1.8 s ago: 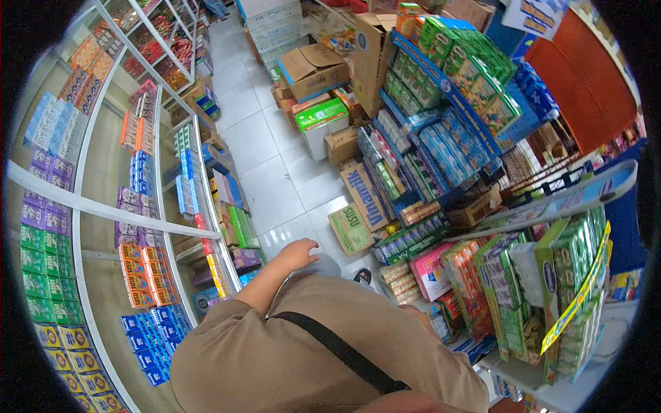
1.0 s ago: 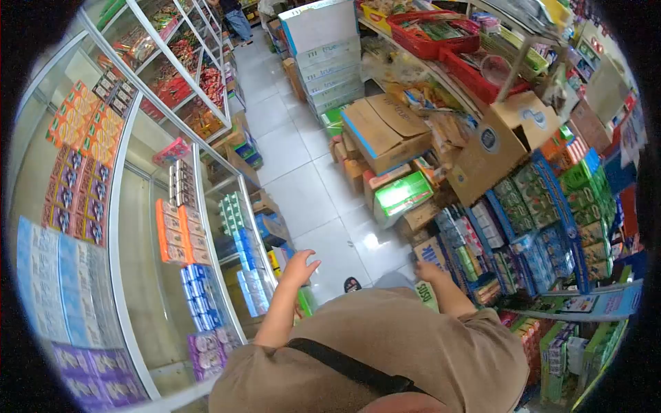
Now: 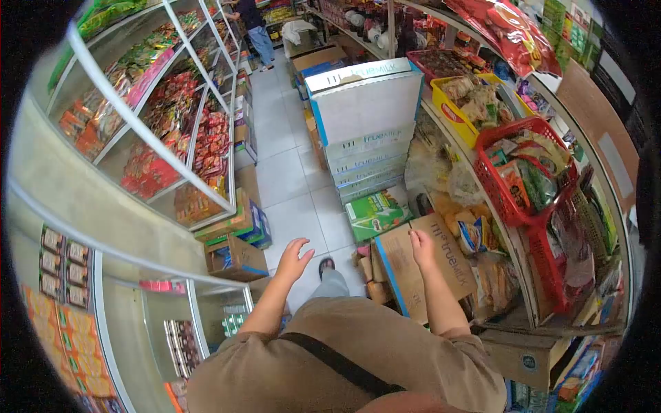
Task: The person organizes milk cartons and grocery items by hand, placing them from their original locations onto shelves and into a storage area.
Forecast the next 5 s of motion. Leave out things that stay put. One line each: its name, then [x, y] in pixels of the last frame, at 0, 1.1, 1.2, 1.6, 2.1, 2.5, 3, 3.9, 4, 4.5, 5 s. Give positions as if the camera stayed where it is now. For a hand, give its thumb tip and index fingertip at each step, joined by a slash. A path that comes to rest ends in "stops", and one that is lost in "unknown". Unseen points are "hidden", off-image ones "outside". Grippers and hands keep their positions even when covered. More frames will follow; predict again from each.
TH true MILK cardboard box: [366, 102] [371, 111] [372, 110] [366, 181] [376, 347] outside outside outside outside outside outside
left hand: [312, 252]/[306, 241] [344, 83]/[341, 76] [343, 82]/[342, 74] [346, 137]/[349, 132] [388, 347]/[397, 336] outside outside outside outside outside outside
right hand: [411, 235]/[411, 233] [371, 105]/[373, 102] [370, 107]/[373, 106] [354, 177]/[357, 178] [342, 376]/[343, 377] outside outside outside outside outside outside

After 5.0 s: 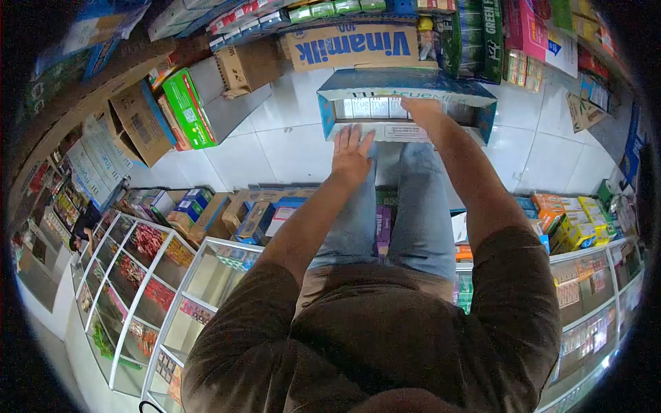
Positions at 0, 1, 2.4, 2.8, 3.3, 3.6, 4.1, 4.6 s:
left hand: [370, 159]/[371, 131] [387, 144]/[372, 120] [368, 140]/[359, 135] [363, 134]/[365, 126] [345, 123]/[334, 119] [326, 108]/[318, 104] [420, 112]/[403, 95] [428, 103]/[406, 92]
right hand: [405, 105]/[400, 96] [404, 112]/[401, 100] [471, 114]/[474, 104] [505, 141]/[506, 121] [484, 108]/[488, 101] [490, 110]/[494, 102] [432, 145]/[444, 139] [437, 152]/[446, 143]

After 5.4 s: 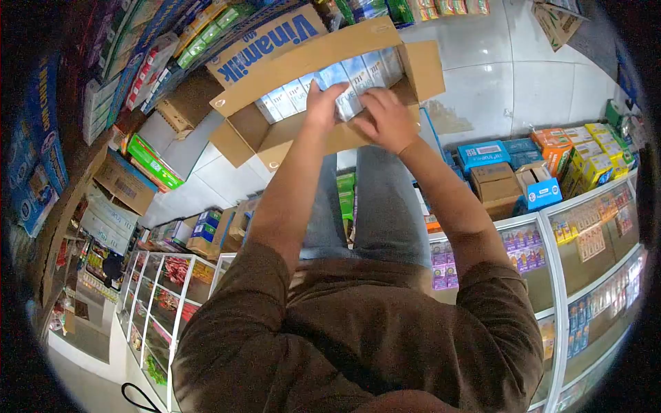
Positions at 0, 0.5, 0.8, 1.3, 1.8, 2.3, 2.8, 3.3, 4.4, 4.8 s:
blue-white milk four-pack: [366, 81] [283, 177] [272, 204] [279, 218] [260, 194] [258, 192] [301, 232] [284, 268] hidden hidden
blue-white milk four-pack: [291, 98] [291, 98] [291, 98] [292, 100] [288, 108] [304, 197] [331, 290] [318, 297] hidden hidden
left hand: [345, 85]/[335, 74] [209, 192]/[248, 167] [222, 203]/[270, 176] [235, 204]/[274, 190] [220, 199]/[249, 182] [217, 199]/[253, 179] [259, 222]/[313, 205] [274, 241]/[330, 230] [479, 121]/[497, 110] [447, 142]/[464, 130]
right hand: [358, 120]/[363, 98] [325, 171]/[311, 139] [311, 159]/[296, 142] [301, 87]/[318, 64] [295, 100]/[305, 83] [358, 206]/[362, 148] [388, 274]/[386, 214] [350, 297]/[357, 225] unknown

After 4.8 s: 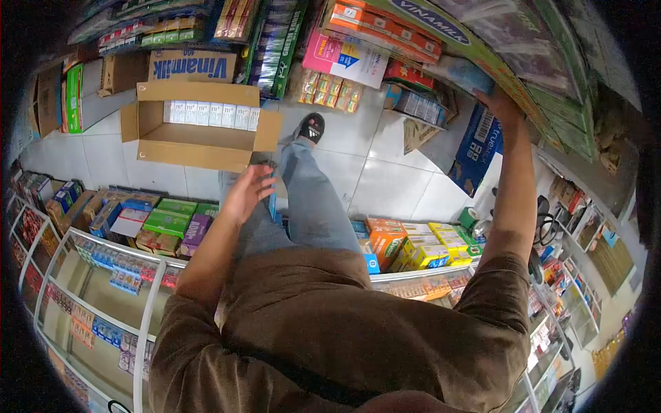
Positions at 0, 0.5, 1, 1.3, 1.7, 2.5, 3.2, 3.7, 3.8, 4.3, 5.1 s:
left hand: [248, 168]/[265, 168] [251, 171]/[263, 170] [233, 160]/[230, 154] [147, 142]/[128, 135] [154, 137]/[134, 126] stops
right hand: [476, 92]/[490, 65] [463, 83]/[475, 54] [368, 127]/[374, 106] [219, 147]/[216, 139] [215, 117]/[210, 113] [218, 114]/[219, 111] [194, 114]/[209, 93] [199, 99]/[207, 92] [198, 99]/[205, 94] [208, 94]/[217, 90] [183, 107]/[194, 97]

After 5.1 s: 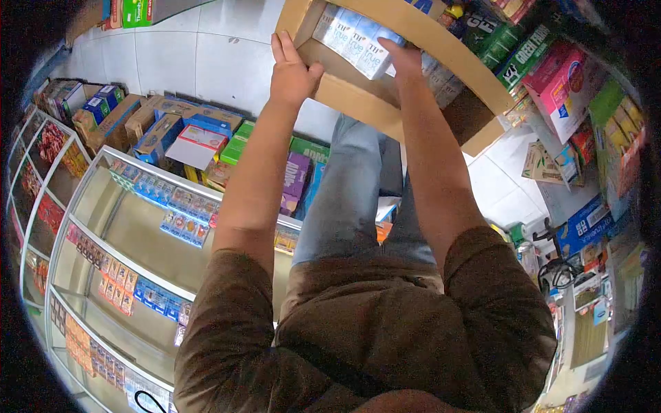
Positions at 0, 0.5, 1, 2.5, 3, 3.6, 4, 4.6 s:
blue-white milk four-pack: [356, 41] [411, 108] hidden hidden [523, 257] [499, 260] [519, 260] [529, 247]
blue-white milk four-pack: [437, 80] [437, 80] [437, 80] [469, 238] [524, 277] [487, 294] [513, 287] [525, 267]
left hand: [320, 64]/[279, 34] [289, 52]/[278, 36] unknown
right hand: [381, 41]/[394, 33] [450, 146]/[464, 123] [439, 130]/[418, 128] [447, 307]/[444, 295] [486, 325]/[486, 314] [492, 313]/[524, 269] [515, 297]/[546, 270] [524, 273]/[550, 268]

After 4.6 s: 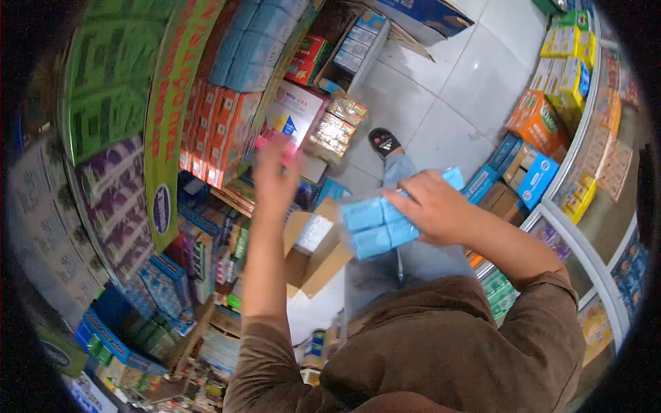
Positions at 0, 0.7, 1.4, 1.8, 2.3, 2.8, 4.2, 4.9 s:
blue-white milk four-pack: [243, 36] [214, 14] [203, 31] hidden hidden hidden hidden hidden
blue-white milk four-pack: [271, 43] [234, 24] [218, 38] hidden hidden hidden hidden hidden
blue-white milk four-pack: [395, 201] [462, 153] [440, 113] [341, 49] [242, 45] hidden hidden hidden
blue-white milk four-pack: [401, 228] [460, 176] [444, 138] [356, 92] [254, 61] [237, 50] hidden hidden
left hand: [299, 156]/[289, 141] [222, 48]/[188, 22] [200, 50]/[177, 48] [208, 86]/[193, 82] [203, 103]/[184, 109] [204, 102]/[187, 110] [200, 155]/[190, 151] [301, 275]/[291, 276]
right hand: [417, 224]/[389, 194] [467, 181]/[457, 140] [452, 141]/[432, 101] [364, 59]/[327, 39] [248, 20]/[225, 13] [237, 11]/[218, 2] [327, 185]/[309, 172] [341, 238]/[342, 230]

